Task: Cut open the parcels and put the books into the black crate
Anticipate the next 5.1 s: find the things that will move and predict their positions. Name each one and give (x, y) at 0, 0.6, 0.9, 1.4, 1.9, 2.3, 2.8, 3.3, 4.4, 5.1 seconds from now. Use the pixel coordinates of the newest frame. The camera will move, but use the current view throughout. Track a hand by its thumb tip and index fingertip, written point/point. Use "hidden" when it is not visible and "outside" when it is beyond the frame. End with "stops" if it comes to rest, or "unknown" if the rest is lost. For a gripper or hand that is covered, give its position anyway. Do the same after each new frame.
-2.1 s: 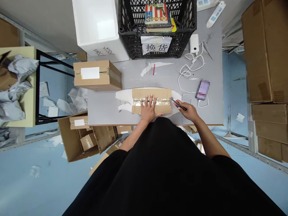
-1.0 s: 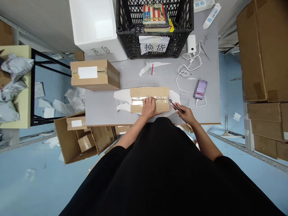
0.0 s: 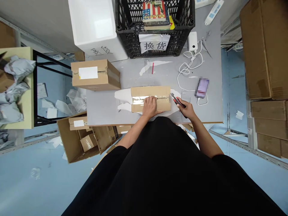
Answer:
red and black utility knife: (178, 101) (177, 107) (178, 110) (176, 112) (177, 115) stops
left hand: (164, 111)/(157, 99) (164, 110)/(157, 99) (164, 110)/(158, 99) (165, 112)/(158, 99) (164, 111)/(160, 99) (163, 111)/(161, 101) (154, 107)/(148, 99) (139, 105)/(137, 100) (132, 103)/(132, 98) (132, 89)/(137, 84)
right hand: (177, 105)/(176, 98) (177, 111)/(176, 104) (178, 114)/(176, 107) (177, 115)/(177, 109) (170, 91)/(171, 86) (165, 89)/(165, 87) (165, 90)/(165, 87) (165, 89)/(166, 87) (160, 96)/(170, 82) (169, 93)/(168, 85)

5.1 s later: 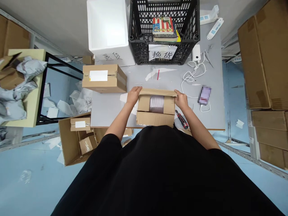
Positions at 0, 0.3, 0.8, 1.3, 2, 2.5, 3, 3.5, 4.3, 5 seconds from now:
left hand: (139, 93)/(144, 88) (143, 88)/(142, 91) (144, 90)/(142, 89) (148, 96)/(133, 90) (132, 102)/(132, 102) (141, 105)/(142, 105) (141, 102)/(142, 96) (153, 105)/(144, 97) (153, 106)/(148, 102) (150, 100)/(148, 95)
right hand: (174, 98)/(174, 91) (176, 92)/(176, 96) (174, 88)/(175, 94) (166, 99)/(176, 91) (182, 102)/(182, 99) (175, 103)/(175, 103) (176, 102)/(172, 97) (158, 106)/(160, 97) (159, 106)/(163, 99) (159, 101)/(158, 94)

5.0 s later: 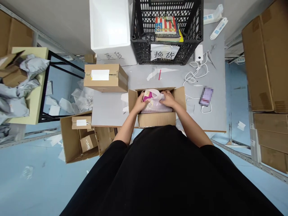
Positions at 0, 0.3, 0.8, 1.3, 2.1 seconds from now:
magenta book: (155, 101) (156, 102) (163, 100) (159, 104) (147, 107)
white foam wrapping sheet: (157, 103) (159, 106) (162, 106) (159, 113) (149, 119)
left hand: (151, 101)/(149, 95) (151, 99)/(148, 92) (149, 96)/(148, 93) (151, 101)/(152, 99) (139, 105)/(141, 105)
right hand: (160, 102)/(159, 94) (163, 105)/(160, 101) (170, 102)/(168, 97) (164, 106)/(163, 102) (153, 110)/(154, 106)

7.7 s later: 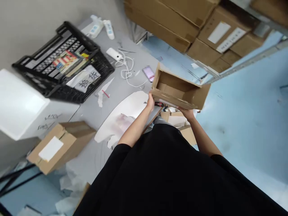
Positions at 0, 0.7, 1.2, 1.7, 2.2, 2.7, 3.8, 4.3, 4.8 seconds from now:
brown cardboard parcel box: (178, 90) (202, 109) (178, 113) hidden hidden hidden hidden hidden hidden
white foam wrapping sheet: (120, 124) (120, 124) (120, 124) (121, 125) (124, 125) (122, 126) (114, 127) (115, 129) (117, 131)
left hand: (151, 93)/(155, 90) (180, 99)/(182, 100) (158, 101)/(161, 100) (117, 125)/(119, 122) (125, 133)/(122, 134) (125, 132)/(123, 135) (123, 128)/(119, 127) (122, 127)/(123, 125) (126, 131)/(125, 129)

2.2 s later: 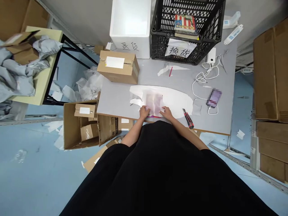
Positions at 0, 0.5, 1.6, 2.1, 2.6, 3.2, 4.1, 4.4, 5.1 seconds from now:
magenta book: (154, 106) (154, 106) (163, 105) (168, 106) (171, 106) (171, 106) (169, 106) (170, 107) (173, 104)
white foam wrapping sheet: (154, 103) (154, 103) (163, 100) (165, 103) (162, 105) (162, 102) (173, 96) stops
left hand: (150, 109)/(147, 107) (151, 108)/(147, 108) (159, 106)/(157, 103) (157, 105)/(157, 104) (152, 109)/(152, 107) (148, 109)/(148, 107) (159, 111)/(157, 109) (160, 112)/(159, 110) (166, 112)/(165, 108)
right hand: (159, 112)/(161, 108) (159, 111)/(161, 108) (161, 105)/(164, 104) (170, 105)/(170, 106) (176, 111)/(176, 110) (173, 112)/(174, 111) (170, 113)/(173, 108) (172, 114)/(173, 109) (170, 105)/(172, 103)

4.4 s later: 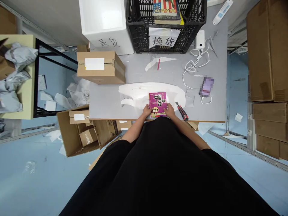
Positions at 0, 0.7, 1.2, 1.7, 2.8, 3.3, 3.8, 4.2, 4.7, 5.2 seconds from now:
magenta book: (158, 104) (156, 103) (154, 106) (155, 107) (159, 107) (159, 107) (159, 101) (162, 70) outside (167, 4)
left hand: (153, 109)/(151, 107) (157, 109)/(156, 105) (150, 109)/(149, 108) (149, 108)/(148, 109) (152, 111)/(151, 108) (153, 111)/(152, 109) (154, 104)/(150, 103) (152, 72)/(150, 73) (156, 6)/(154, 4) (155, 28)/(158, 22)
right hand: (165, 109)/(165, 104) (160, 101)/(162, 99) (161, 107)/(161, 103) unknown

